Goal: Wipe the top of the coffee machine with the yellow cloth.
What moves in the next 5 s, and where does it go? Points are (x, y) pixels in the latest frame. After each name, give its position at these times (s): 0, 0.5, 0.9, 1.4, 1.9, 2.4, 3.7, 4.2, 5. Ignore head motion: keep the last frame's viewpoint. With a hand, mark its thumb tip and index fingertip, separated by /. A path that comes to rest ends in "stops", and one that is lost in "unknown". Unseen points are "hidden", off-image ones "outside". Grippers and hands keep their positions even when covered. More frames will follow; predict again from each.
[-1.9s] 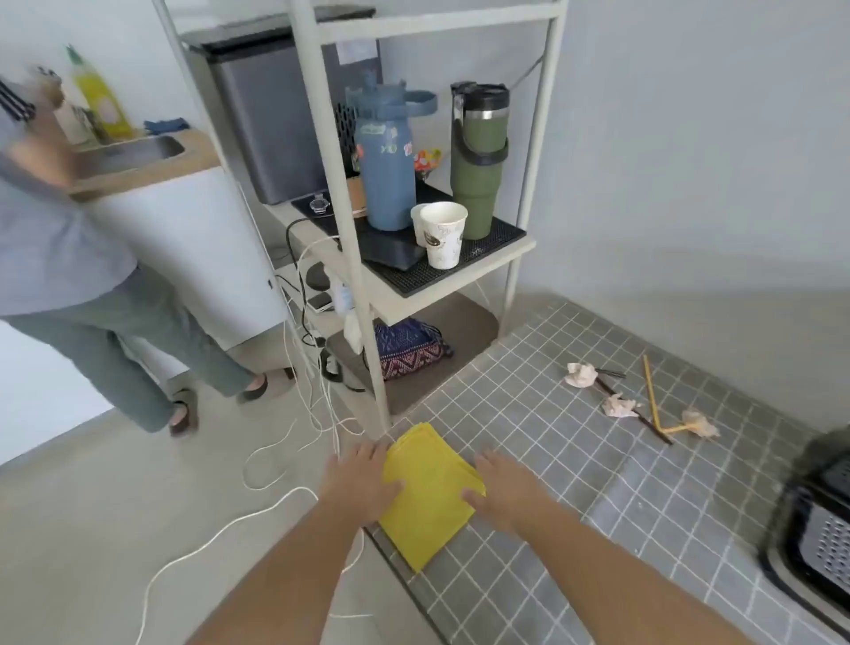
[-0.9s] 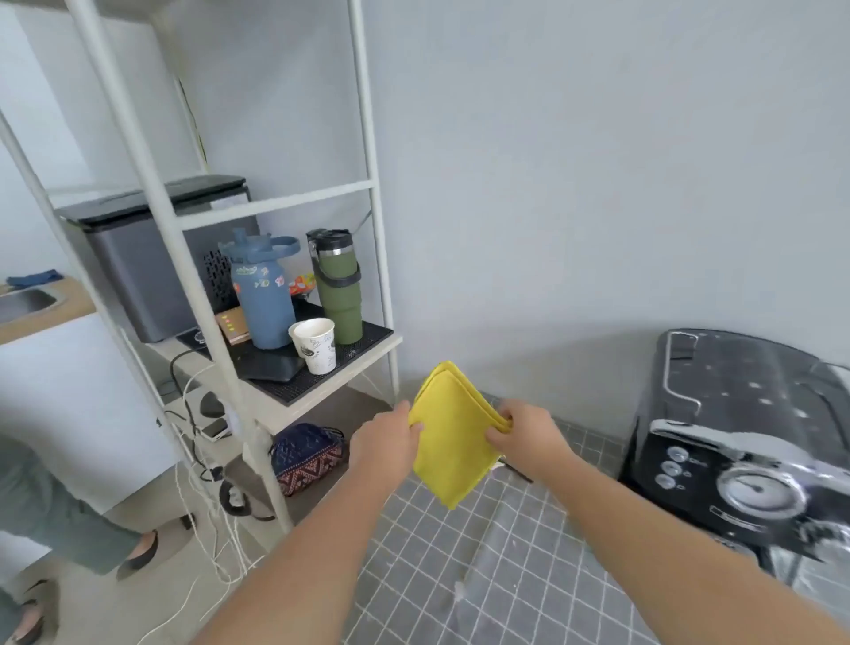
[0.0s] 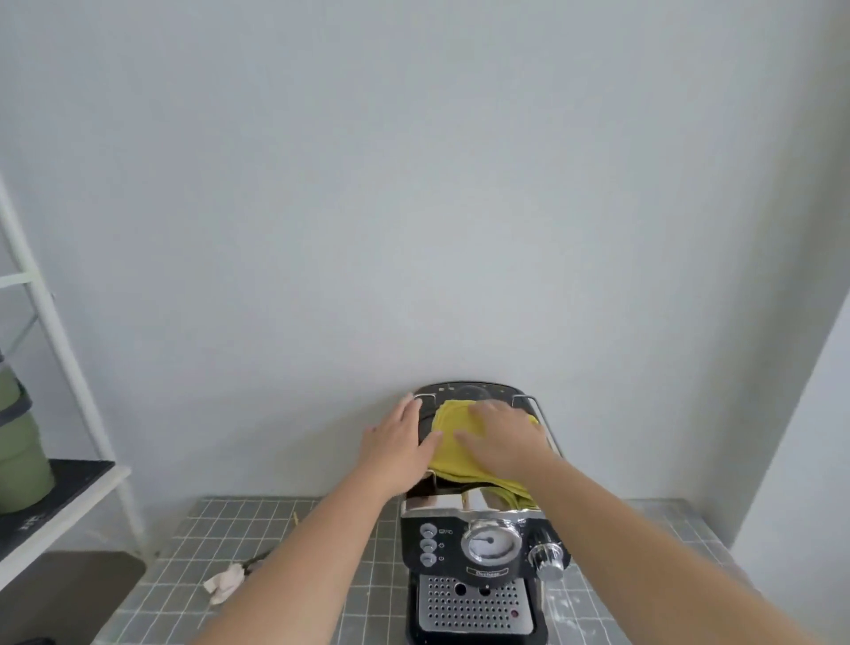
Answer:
yellow cloth: (465, 443) (466, 415) (472, 419) (471, 426) (469, 457) (470, 403) (499, 415) (476, 460) (452, 420)
left hand: (439, 426)/(418, 395) (433, 424)/(424, 401) (427, 431)/(426, 405) (424, 426)/(426, 402) (422, 423)/(426, 401) (423, 429)/(427, 404) (420, 436)/(427, 408) (423, 428)/(428, 405) (417, 429)/(411, 395)
right hand: (455, 425)/(470, 397) (444, 418)/(439, 396) (448, 424)/(461, 393) (449, 434)/(465, 399) (456, 470)/(442, 436) (455, 416)/(453, 386) (474, 411)/(512, 401) (453, 474)/(439, 442) (422, 428)/(414, 406)

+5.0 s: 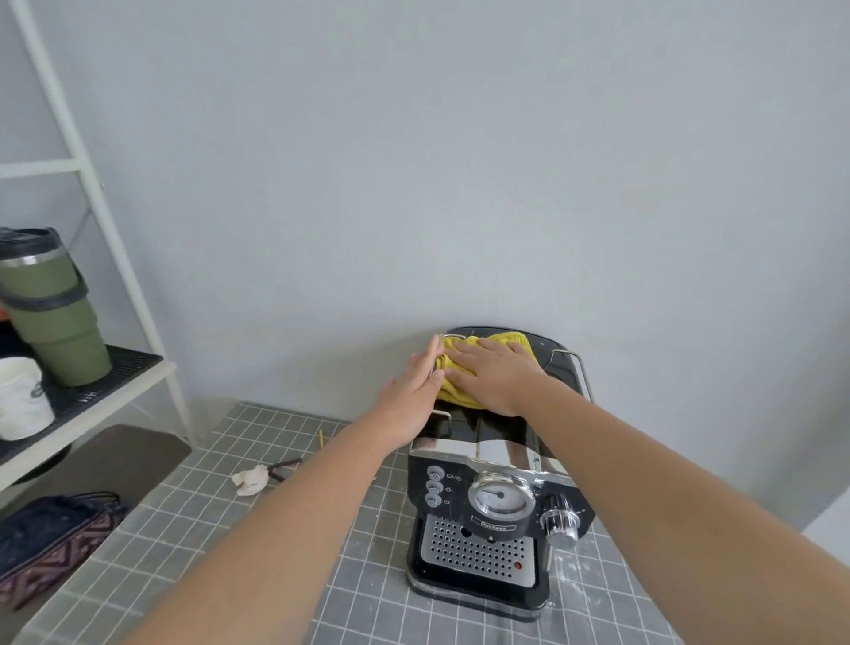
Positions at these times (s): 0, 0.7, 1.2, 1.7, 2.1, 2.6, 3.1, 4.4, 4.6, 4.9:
yellow cloth: (481, 364) (478, 361) (491, 398) (482, 395) (508, 370) (487, 422) (486, 453) (502, 348) (484, 345) (495, 339)
left hand: (439, 368)/(439, 331) (426, 397)/(423, 354) (414, 414)/(436, 375) (414, 415)/(431, 376) (417, 419)/(432, 378) (414, 400)/(435, 372) (416, 392)/(438, 367) (443, 375)/(449, 341) (440, 372)/(448, 339) (438, 369)/(448, 337)
right hand: (446, 368)/(442, 344) (440, 364)/(447, 342) (460, 401)/(436, 375) (450, 395)/(435, 375) (476, 372)/(487, 345) (468, 433)/(457, 414) (445, 496)/(443, 450) (471, 346)/(478, 328) (463, 347)/(451, 330) (464, 338)/(469, 328)

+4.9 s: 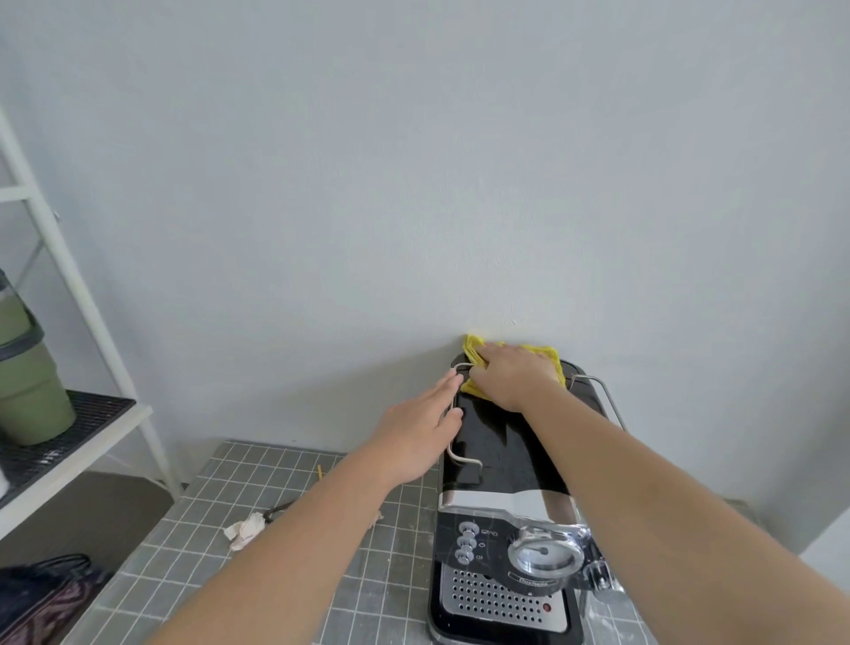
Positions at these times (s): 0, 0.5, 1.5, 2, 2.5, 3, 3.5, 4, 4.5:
yellow cloth: (510, 366) (523, 367) (521, 387) (520, 383) (528, 368) (535, 422) (530, 377) (531, 378) (528, 393)
left hand: (458, 408)/(464, 369) (458, 409)/(465, 371) (456, 396)/(465, 358) (459, 389)/(467, 352) (458, 389)/(468, 354) stops
right hand: (478, 367)/(479, 354) (485, 368)/(504, 358) (494, 387)/(488, 357) (497, 378)/(496, 354) (503, 370)/(537, 360) (526, 428)/(553, 389) (503, 376)/(527, 351) (497, 370)/(527, 349) (488, 391)/(490, 371)

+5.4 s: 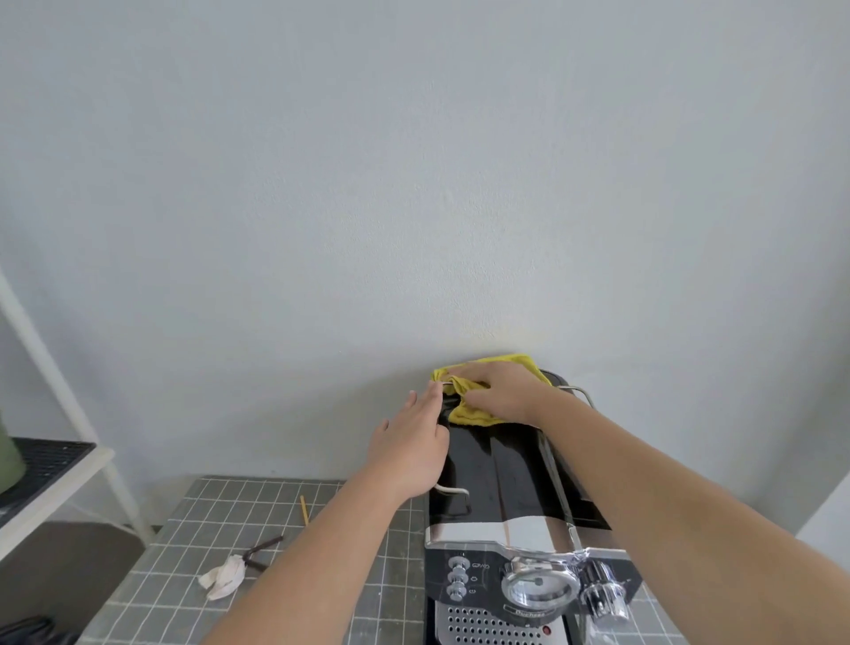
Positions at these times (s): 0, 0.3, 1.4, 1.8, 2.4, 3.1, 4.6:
yellow cloth: (489, 387) (504, 384) (507, 395) (513, 393) (539, 442) (567, 520) (675, 597)
left hand: (435, 420)/(440, 376) (433, 420)/(440, 376) (444, 431)/(440, 383) (442, 429)/(440, 383) (438, 429)/(438, 383) (448, 429)/(442, 385) (541, 450)/(534, 414)
right hand: (468, 395)/(445, 373) (466, 382)/(481, 356) (480, 386)/(493, 367) (471, 385)/(507, 371) (505, 431)/(559, 404) (520, 536)/(505, 477) (677, 591)/(637, 546)

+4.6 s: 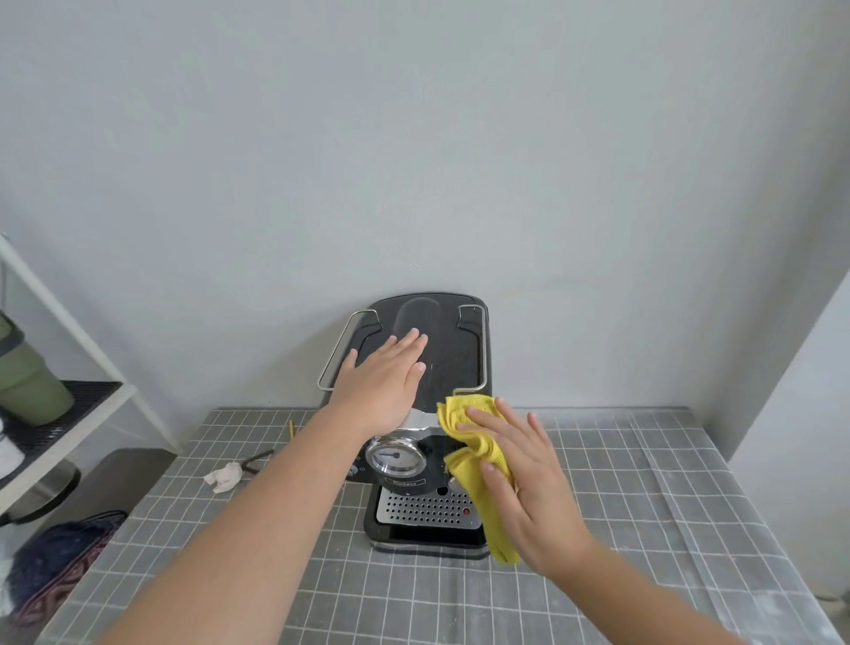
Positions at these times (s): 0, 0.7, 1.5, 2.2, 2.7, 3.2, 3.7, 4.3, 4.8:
yellow cloth: (478, 459) (440, 385) (443, 352) (452, 410) (485, 409) (482, 404) (475, 361) (476, 343) (476, 391)
left hand: (417, 359)/(424, 331) (392, 351)/(396, 328) (391, 354)/(394, 330) (389, 355)/(395, 332) (420, 350)/(413, 319) (421, 348)/(413, 318) (423, 339)/(415, 316) (434, 315)/(431, 293) (432, 314)/(431, 291)
right hand: (483, 455)/(453, 422) (430, 380)/(449, 399) (417, 356)/(443, 348) (434, 468)/(426, 422) (482, 424)/(464, 383) (495, 413)/(466, 382) (479, 360)/(461, 337) (487, 342)/(469, 318) (484, 397)/(461, 363)

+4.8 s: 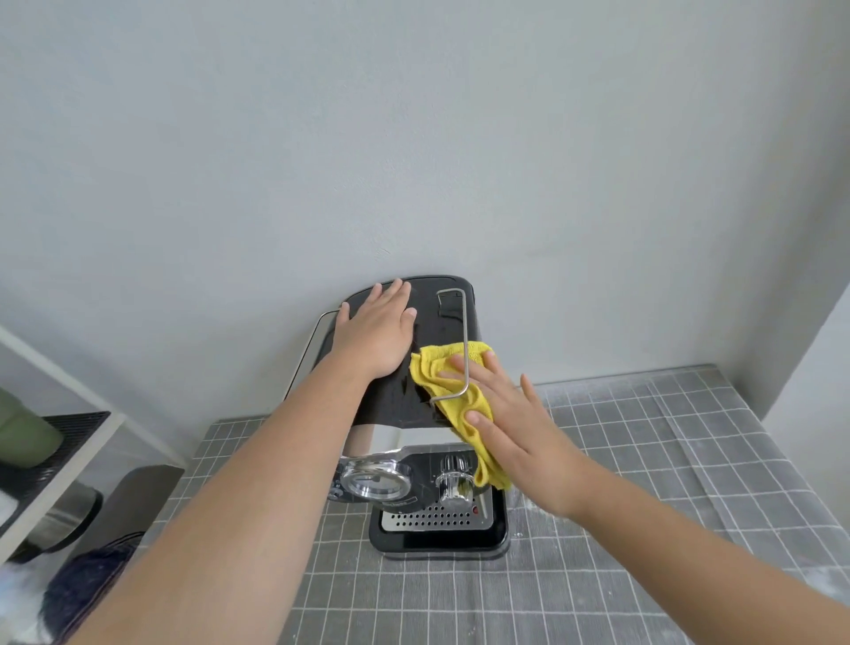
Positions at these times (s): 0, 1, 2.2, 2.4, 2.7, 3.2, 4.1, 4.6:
yellow cloth: (456, 396) (462, 353) (461, 395) (467, 385) (578, 413) (494, 408) (496, 376) (496, 350)
left hand: (407, 305)/(404, 278) (407, 307)/(407, 280) (417, 301)/(415, 276) (455, 297)/(453, 275) (467, 297)/(458, 282) (463, 309)/(472, 295) (468, 301)/(489, 289) (467, 298)/(489, 289)
right hand: (464, 404)/(435, 365) (472, 362)/(451, 333) (464, 394)/(444, 351) (460, 383)/(446, 339) (624, 377)/(573, 394) (489, 407)/(495, 369) (480, 373)/(485, 327) (479, 328)/(489, 297)

